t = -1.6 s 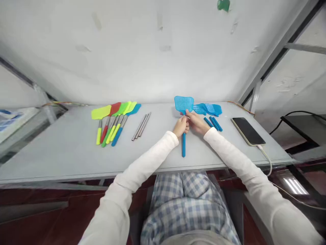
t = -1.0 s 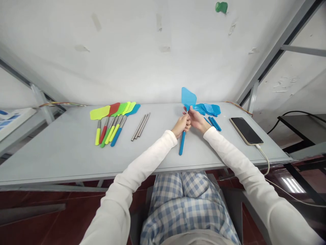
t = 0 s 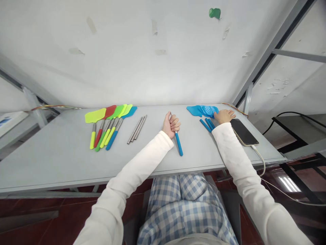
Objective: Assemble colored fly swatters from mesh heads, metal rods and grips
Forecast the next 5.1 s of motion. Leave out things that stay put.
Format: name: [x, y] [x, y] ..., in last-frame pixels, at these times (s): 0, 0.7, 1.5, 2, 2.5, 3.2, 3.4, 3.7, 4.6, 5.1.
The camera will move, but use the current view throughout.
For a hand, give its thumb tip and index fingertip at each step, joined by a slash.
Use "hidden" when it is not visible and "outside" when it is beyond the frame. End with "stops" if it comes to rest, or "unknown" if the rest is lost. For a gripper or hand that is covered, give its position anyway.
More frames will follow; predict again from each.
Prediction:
silver metal rod: [172, 122] [179, 121] [187, 116] [186, 116] [197, 111] [178, 128] [172, 128] [169, 132] [142, 123] [141, 129]
blue plastic grip: [179, 144] [180, 142] [177, 138] [182, 135] [189, 126] [159, 130] [157, 129] [166, 125] [201, 120] [202, 120]
left hand: [171, 112]/[171, 122] [183, 121]/[182, 117] [187, 119]/[189, 124] [189, 123]/[187, 122] [193, 126]/[190, 130] [162, 131]/[167, 125] [161, 133]/[163, 125] [168, 131]/[167, 119] [147, 132]/[147, 126] [126, 127]/[122, 123]
right hand: [216, 112]/[219, 112] [181, 114]/[181, 117] [197, 101]/[191, 107] [185, 109]/[183, 112] [200, 102]/[199, 112] [174, 117]/[175, 115] [166, 123]/[168, 120] [171, 115]/[169, 119] [198, 121]/[199, 119] [199, 118]/[199, 117]

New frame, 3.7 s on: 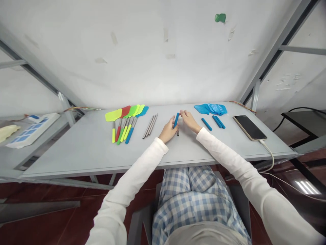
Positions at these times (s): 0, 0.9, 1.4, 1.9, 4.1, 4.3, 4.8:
silver metal rod: [178, 128] [154, 120] [153, 125] stops
blue plastic grip: [176, 120] [208, 117] [209, 116] hidden [214, 121] stops
blue mesh swatter head: [143, 111] [143, 111] [143, 111] [145, 110] [191, 100] [190, 102] [190, 103]
silver metal rod: [134, 122] [134, 122] [136, 122] [138, 121] [190, 119] stops
blue plastic grip: [129, 135] [129, 135] hidden hidden [188, 136] [188, 137] [188, 138]
left hand: [178, 126]/[176, 116] [159, 128]/[158, 123] [141, 124]/[137, 120] [143, 124]/[141, 122] [189, 111]/[193, 113] [190, 112]/[192, 114] [192, 112]/[191, 116]
right hand: [180, 112]/[178, 116] [205, 118]/[206, 117] [207, 115]/[207, 114] [205, 115]/[205, 116] [195, 104]/[194, 111] [194, 105]/[194, 112] [190, 107]/[191, 116]

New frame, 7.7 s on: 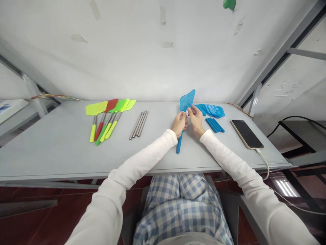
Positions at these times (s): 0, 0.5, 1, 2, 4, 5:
blue mesh swatter head: [187, 100] [190, 101] [185, 104] [188, 98] hidden [203, 109]
silver metal rod: [183, 122] [185, 123] [182, 123] [184, 122] [179, 121] [198, 97]
blue plastic grip: [179, 142] [180, 144] [179, 143] [180, 143] [181, 140] [185, 112]
right hand: [188, 109]/[188, 108] [191, 107]/[188, 110] [190, 105]/[183, 112] unknown

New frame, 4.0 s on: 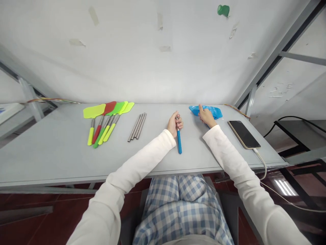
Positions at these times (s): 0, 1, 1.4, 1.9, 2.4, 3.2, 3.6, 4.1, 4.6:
silver metal rod: [177, 122] [196, 99] [202, 115] [206, 115] [204, 117] [183, 124] [176, 125] [172, 119] [153, 121]
blue plastic grip: [179, 142] [183, 114] [187, 118] [193, 121] [191, 122] [160, 130] [168, 121] [192, 120] [197, 121]
left hand: [180, 110]/[178, 117] [183, 113]/[183, 112] [184, 121]/[187, 118] [190, 122]/[192, 125] [191, 126]/[191, 125] [161, 131]/[167, 126] [169, 128]/[168, 118] [177, 127]/[180, 125] [155, 126]/[154, 123]

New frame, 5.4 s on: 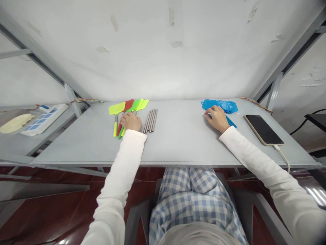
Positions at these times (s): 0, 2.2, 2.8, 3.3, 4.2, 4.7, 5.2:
neon yellow mesh swatter head: [144, 104] [193, 98] [196, 94] [191, 95] [194, 97] stops
metal rod with neon yellow grip: [125, 128] [194, 128] stops
left hand: [138, 118]/[135, 115] [195, 112]/[196, 112] [196, 112]/[197, 113] [193, 112]/[195, 113] [196, 112]/[198, 114] [197, 113]/[199, 112] [196, 115]/[197, 116]
right hand: [208, 114]/[205, 114] [197, 101]/[194, 108] [196, 106]/[193, 109] [191, 105]/[193, 105] unknown

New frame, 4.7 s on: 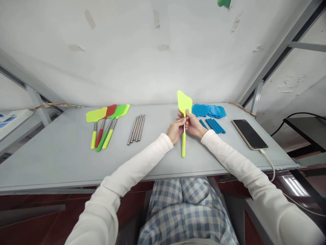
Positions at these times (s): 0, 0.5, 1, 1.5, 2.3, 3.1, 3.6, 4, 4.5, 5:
neon yellow mesh swatter head: [184, 102] [183, 103] [184, 102] [183, 103] [196, 101] [225, 104] [217, 103] [210, 101] [204, 113] [204, 113]
metal rod with neon yellow grip: [184, 137] [184, 137] [185, 137] [181, 136] [181, 136] [176, 134] [176, 135] [176, 134] [175, 128] [180, 109]
left hand: [187, 119]/[189, 118] [186, 121]/[187, 122] [187, 119]/[189, 120] [186, 118]/[187, 120] [190, 119]/[190, 124] [178, 116]/[180, 115] [178, 117]/[179, 118] [177, 117]/[177, 117] [169, 113]/[169, 114] [178, 113]/[181, 113]
right hand: [186, 107]/[177, 113] [179, 113]/[183, 110] [184, 108]/[179, 111] unknown

